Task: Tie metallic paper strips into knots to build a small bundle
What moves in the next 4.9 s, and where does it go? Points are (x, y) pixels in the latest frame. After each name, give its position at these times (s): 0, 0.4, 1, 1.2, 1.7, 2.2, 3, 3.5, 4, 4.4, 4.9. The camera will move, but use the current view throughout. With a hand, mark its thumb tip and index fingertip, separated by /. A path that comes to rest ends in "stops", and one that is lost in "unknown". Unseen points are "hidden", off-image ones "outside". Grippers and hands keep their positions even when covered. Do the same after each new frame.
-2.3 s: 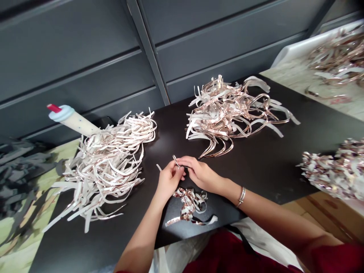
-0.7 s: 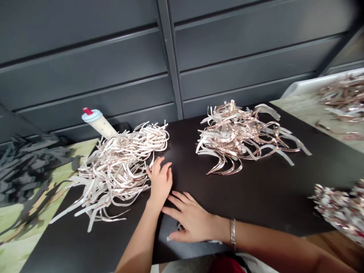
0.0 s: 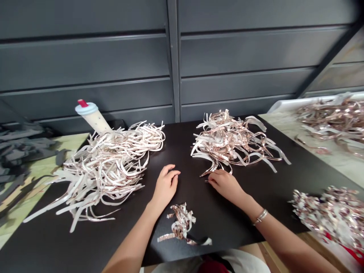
white and rose-gold metallic strip: (213, 165) (204, 172) (184, 174) (179, 172) (165, 180) (173, 197) (176, 202) (167, 197) (171, 180) (176, 201) (184, 167)
left hand: (176, 175)/(181, 174) (190, 185)/(192, 188) (190, 184)/(193, 194) (188, 178)/(185, 186) (188, 178)/(186, 181) (190, 181)/(191, 184) (189, 184)/(193, 185) (190, 182)/(191, 186) (188, 178)/(188, 185) (191, 182)/(188, 192) (195, 187)/(189, 192)
right hand: (211, 179)/(210, 182) (208, 164)/(207, 166) (203, 173)/(202, 176) (192, 183)/(189, 186) (193, 181)/(191, 185) (193, 181)/(189, 184) (194, 180)/(191, 185) (194, 181)/(194, 184) (194, 177)/(194, 181) (193, 180)/(193, 184) (190, 186)/(191, 188)

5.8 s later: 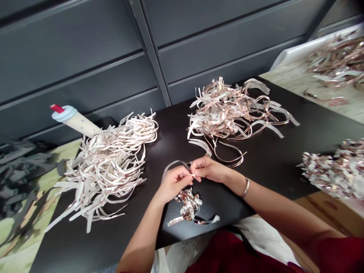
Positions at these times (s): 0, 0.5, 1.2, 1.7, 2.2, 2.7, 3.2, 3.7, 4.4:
white and rose-gold metallic strip: (182, 163) (184, 151) (178, 160) (175, 162) (175, 163) (172, 162) (182, 166) stops
left hand: (193, 177)/(189, 182) (186, 175)/(187, 181) (191, 176)/(188, 162) (188, 172)/(182, 161) (187, 176)/(183, 165) (185, 174)/(179, 163) (189, 185)/(188, 173) (189, 174)/(189, 175) (190, 176)/(190, 176)
right hand: (194, 174)/(194, 176) (186, 173)/(188, 170) (188, 173)/(182, 172) (191, 172)/(180, 167) (198, 171)/(181, 166) (200, 166)/(186, 161) (206, 157)/(207, 158) (184, 172)/(188, 172) (191, 166)/(187, 165)

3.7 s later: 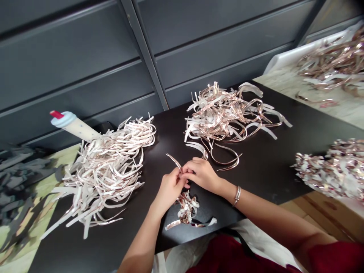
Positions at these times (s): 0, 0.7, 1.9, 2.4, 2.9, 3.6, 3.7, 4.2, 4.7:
white and rose-gold metallic strip: (180, 167) (180, 169) (174, 165) (166, 166) (125, 163) hidden hidden hidden hidden
left hand: (186, 177)/(186, 178) (187, 179)/(187, 179) (177, 167)/(179, 164) (169, 166)/(172, 167) (138, 164)/(143, 162) (163, 164)/(166, 158) (164, 164)/(168, 159) (173, 163)/(178, 163) (179, 162)/(184, 170)
right hand: (181, 174)/(185, 175) (188, 169)/(184, 168) (194, 175)/(176, 164) (198, 173)/(182, 158) (203, 165)/(189, 154) (185, 181)/(180, 174) (194, 161)/(193, 164) (201, 160)/(201, 165) (198, 153)/(194, 157)

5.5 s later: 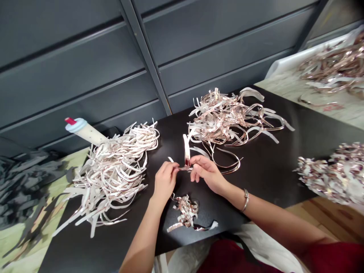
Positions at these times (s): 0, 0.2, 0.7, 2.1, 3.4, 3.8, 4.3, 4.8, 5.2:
white and rose-gold metallic strip: (187, 159) (164, 160) (165, 177) (188, 202) (188, 202) (176, 199) (179, 164) (190, 158) (181, 157)
left hand: (176, 168)/(178, 168) (175, 167)/(177, 171) (183, 173)/(184, 175) (187, 180)/(188, 190) (187, 180)/(188, 189) (185, 179)/(188, 186) (186, 174)/(187, 184) (187, 178)/(188, 186) (183, 180)/(187, 184)
right hand: (193, 165)/(190, 165) (189, 165)/(187, 164) (187, 173)/(187, 177) (191, 176)/(192, 182) (190, 176)/(190, 182) (188, 174)/(188, 179) (185, 177)/(188, 179) (194, 176)/(193, 178) (186, 177)/(188, 176)

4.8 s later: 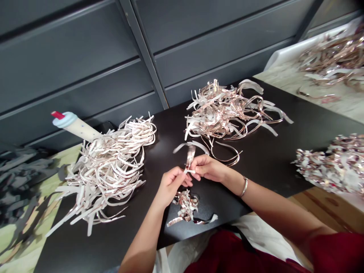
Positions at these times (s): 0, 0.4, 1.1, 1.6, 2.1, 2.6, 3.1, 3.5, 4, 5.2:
white and rose-gold metallic strip: (191, 152) (182, 151) (179, 157) (172, 160) (173, 164) (173, 165) (183, 168) (182, 167) (177, 166) (111, 175)
left hand: (186, 173)/(187, 181) (182, 175)/(186, 179) (189, 177)/(186, 164) (185, 174)/(179, 161) (183, 176)/(179, 164) (180, 172)/(178, 175) (183, 175)/(185, 173) (183, 175)/(185, 166) (182, 175)/(182, 167) (131, 167)/(137, 161)
right hand: (194, 171)/(192, 173) (185, 172)/(187, 170) (185, 174)/(180, 172) (188, 174)/(178, 168) (194, 175)/(178, 165) (203, 163)/(197, 154) (183, 172)/(187, 175) (186, 169)/(182, 164) (190, 170)/(178, 163) (197, 161)/(195, 153)

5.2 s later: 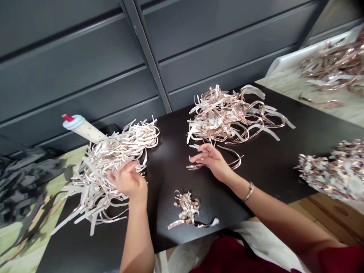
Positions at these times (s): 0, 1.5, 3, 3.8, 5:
white and rose-gold metallic strip: (197, 148) (197, 148) (197, 148) (202, 155) (188, 164)
large pile of white strips: (113, 169) (108, 163) (105, 166) stops
left hand: (135, 167)/(141, 162) (128, 162)/(127, 162) (149, 188)/(149, 175) (175, 169)/(178, 169) (191, 174)/(194, 177)
right hand: (199, 164)/(197, 156) (182, 236)/(168, 210) (179, 228)/(168, 211) (203, 163)/(203, 166) (199, 169)/(193, 169)

